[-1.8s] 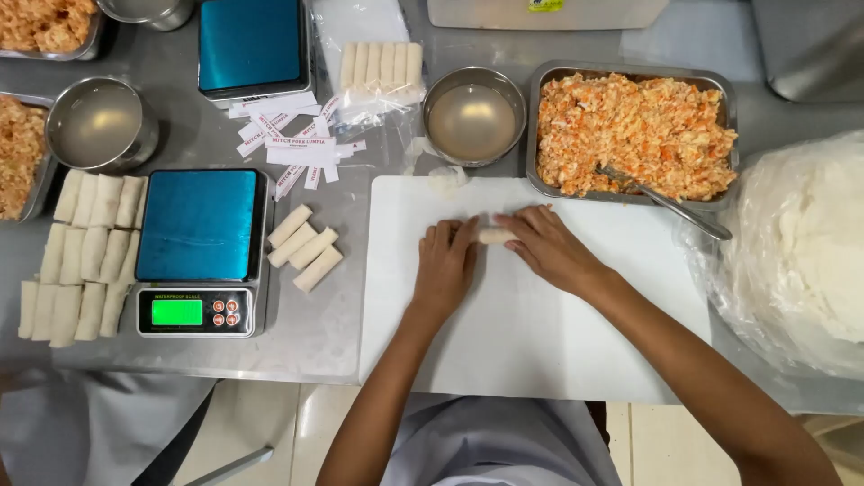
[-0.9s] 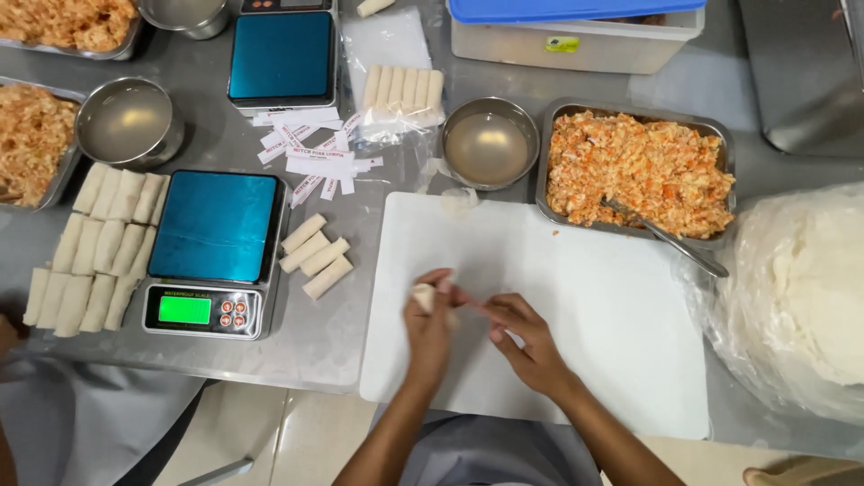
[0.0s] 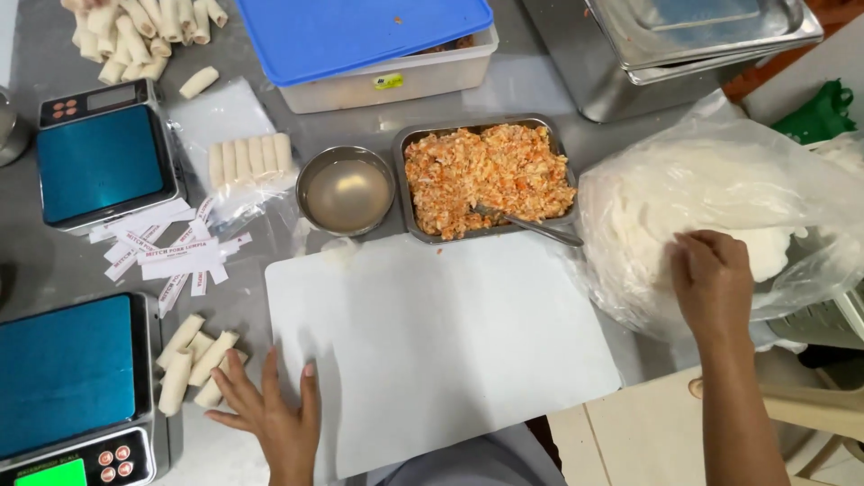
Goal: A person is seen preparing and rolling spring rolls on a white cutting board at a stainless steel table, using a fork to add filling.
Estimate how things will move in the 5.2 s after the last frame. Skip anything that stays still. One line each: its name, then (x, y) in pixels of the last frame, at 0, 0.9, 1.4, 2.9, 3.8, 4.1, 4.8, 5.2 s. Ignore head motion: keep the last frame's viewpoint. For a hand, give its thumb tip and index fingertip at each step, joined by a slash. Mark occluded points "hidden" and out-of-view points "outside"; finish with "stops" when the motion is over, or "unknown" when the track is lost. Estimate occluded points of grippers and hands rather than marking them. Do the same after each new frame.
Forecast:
spring roll wrapper / rolled spring roll: hidden (436, 403) (411, 375) (406, 365) stops
left hand: (308, 370)/(277, 351) (383, 383)/(378, 375) (424, 446)/(429, 438) (398, 442)/(386, 429) (429, 407)/(372, 361) (429, 423)/(376, 377) (420, 468)/(405, 439) (410, 445)/(403, 447)
right hand: (676, 246)/(679, 235) (444, 330)/(443, 331) (426, 314)/(410, 309) (352, 238)/(339, 186) (357, 300)/(328, 252) (339, 234)/(345, 202) (407, 384)/(368, 331) (413, 209)/(430, 196)

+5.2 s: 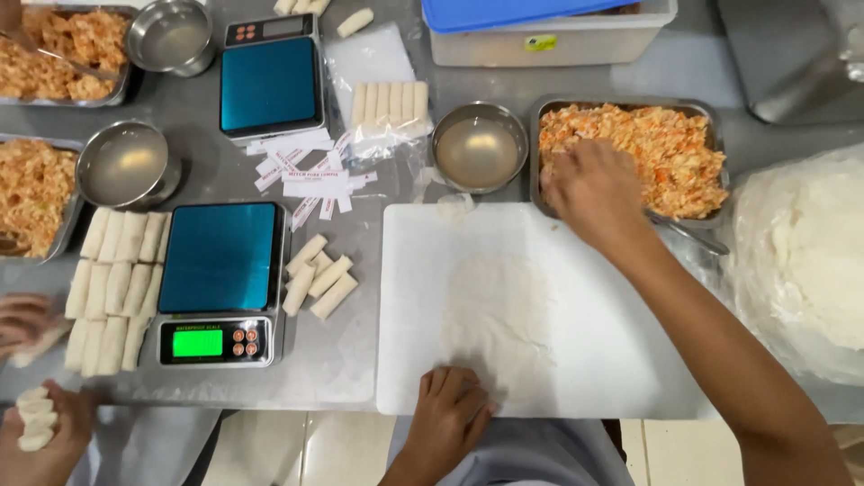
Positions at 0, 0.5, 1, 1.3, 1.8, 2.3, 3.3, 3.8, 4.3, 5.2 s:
metal fork: (679, 229) (709, 205) (746, 201) (707, 206) (686, 198) (694, 196) (556, 365) (644, 273) (645, 217) (645, 217)
left hand: (492, 402)/(483, 402) (474, 367)/(473, 353) (469, 363)/(470, 351) (469, 360)/(470, 349) (469, 360)/(469, 349) (468, 359)/(470, 348) (506, 392)/(474, 329) (463, 382)/(459, 371) (456, 380)/(466, 374) (487, 356)/(497, 342)
right hand: (545, 177)/(565, 167) (738, 209)/(738, 224) (761, 212)/(754, 201) (710, 209)/(702, 203) (696, 204)/(687, 193) (707, 204)/(696, 196) (568, 371)/(587, 378) (658, 286)/(661, 296) (518, 418)/(533, 396) (509, 360)/(495, 337)

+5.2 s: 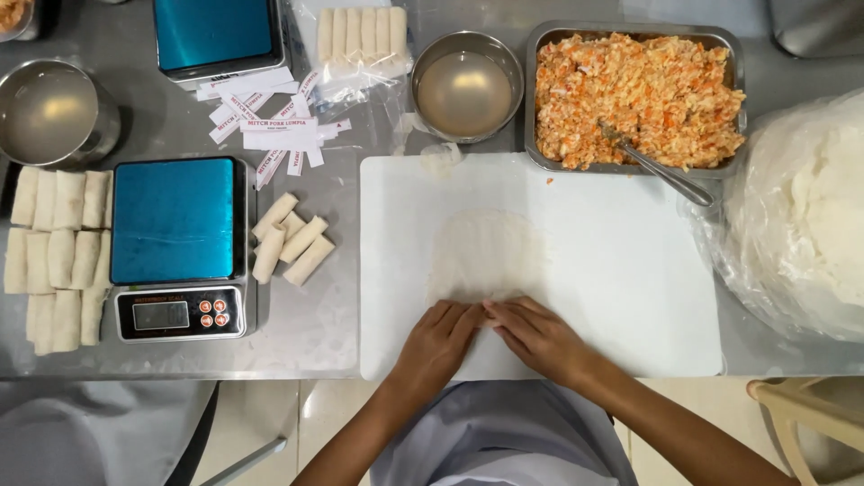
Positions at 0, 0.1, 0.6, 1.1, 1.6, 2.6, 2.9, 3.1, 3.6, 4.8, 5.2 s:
spring roll wrapper / rolled spring roll: (487, 277) (488, 280) (489, 276) (488, 277) (473, 277) (488, 269) (487, 268) (488, 264) (486, 263) (488, 270) (488, 259)
left hand: (476, 322)/(486, 307) (467, 320)/(474, 303) (447, 319)/(456, 294) (447, 312)/(458, 289) (430, 313)/(441, 299) (481, 308)/(489, 302) (486, 310)/(488, 299) (486, 310)/(489, 298) (486, 309)/(487, 295) (482, 312)/(484, 289) (472, 275)/(470, 277)
right hand: (498, 324)/(484, 301) (511, 322)/(498, 300) (529, 316)/(517, 289) (551, 305)/(528, 289) (493, 299)/(484, 294) (465, 153)/(476, 111) (498, 205)/(509, 147) (507, 278)/(509, 225) (503, 234)/(529, 170) (498, 314)/(493, 289) (502, 287)/(495, 283)

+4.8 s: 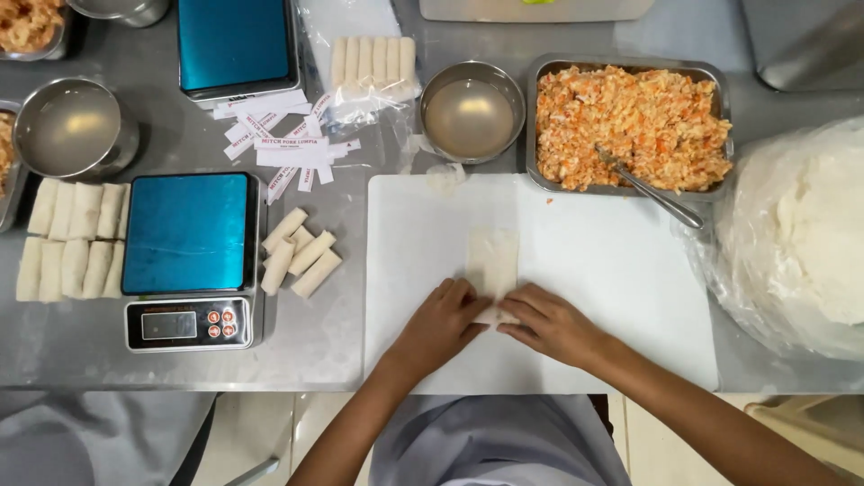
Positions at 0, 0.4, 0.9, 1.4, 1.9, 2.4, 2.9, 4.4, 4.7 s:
spring roll wrapper / rolled spring roll: (491, 285) (491, 273) (490, 267) (490, 255) (490, 252) (486, 238) (489, 221) (461, 291) (440, 291)
left hand: (483, 327)/(485, 304) (474, 290)/(472, 292) (477, 281)/(477, 279) (477, 279)/(486, 272) (469, 241)/(467, 244) (474, 241)/(476, 235) (485, 233)/(474, 215) (476, 259)/(485, 261) (427, 253)/(433, 258)
right hand: (499, 328)/(494, 304) (503, 301)/(497, 298) (501, 286)/(498, 282) (497, 280)/(496, 279) (505, 252)/(502, 252) (507, 243)/(497, 234) (503, 235)/(494, 213) (498, 293)/(494, 313) (571, 236)/(545, 254)

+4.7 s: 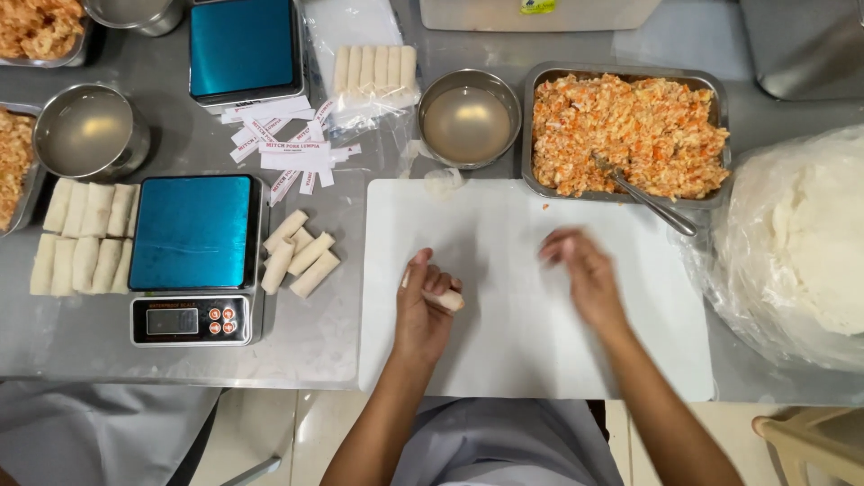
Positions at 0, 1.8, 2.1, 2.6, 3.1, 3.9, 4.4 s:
spring roll wrapper / rolled spring roll: (436, 293) (309, 233) stops
thin round wrapper sheet: hidden hidden (529, 325) (458, 301) (471, 305) (490, 317) (490, 317)
folded wrapper sheet: hidden hidden hidden (685, 286) (657, 292) stops
left hand: (424, 256)/(429, 261) (366, 262)/(352, 246) (525, 330)/(519, 300) (428, 298)/(417, 276) (433, 320)/(445, 284) (462, 341)/(437, 298) (470, 341)/(431, 287)
right hand: (566, 240)/(541, 258) outside (561, 311)/(562, 309) (709, 303)/(754, 266) (532, 322)/(526, 306) (458, 178)/(467, 142) (460, 302)/(446, 236)

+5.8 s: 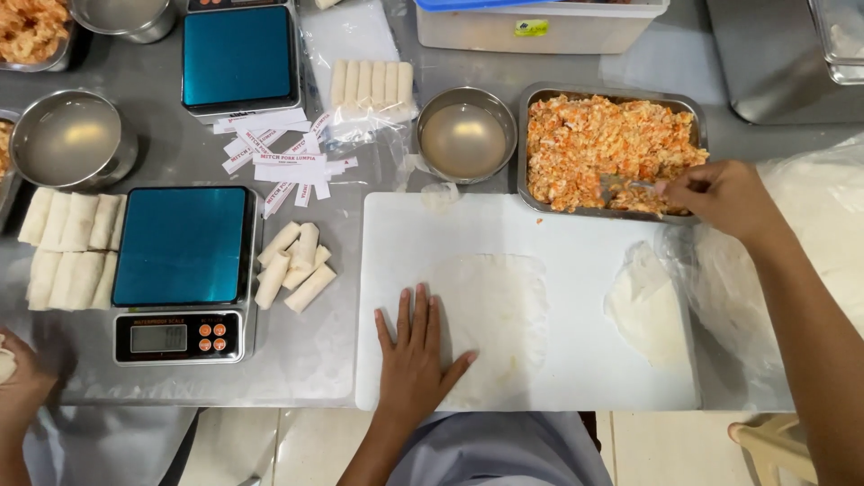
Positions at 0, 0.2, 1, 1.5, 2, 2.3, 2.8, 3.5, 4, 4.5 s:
metal fork: (663, 188) (689, 174) (665, 191) (674, 199) (700, 207) (676, 192) (534, 360) (552, 365) (640, 257) (639, 230)
left hand: (478, 353)/(435, 297) (478, 354)/(438, 295) (477, 352)/(444, 296) (477, 354)/(444, 297) (475, 374)/(440, 312) (470, 379)/(434, 319) (473, 395)/(442, 339) (472, 395)/(452, 350) (453, 402)/(441, 376) (442, 371)/(439, 372)
right hand: (662, 189)/(684, 210) (687, 178)/(701, 191) (650, 185)/(668, 192) (653, 187)/(673, 204) (681, 199)/(700, 216) (660, 187)/(676, 205) (538, 360)/(543, 357) (563, 367)/(595, 375) (638, 262)/(644, 262) (508, 393)/(511, 374)

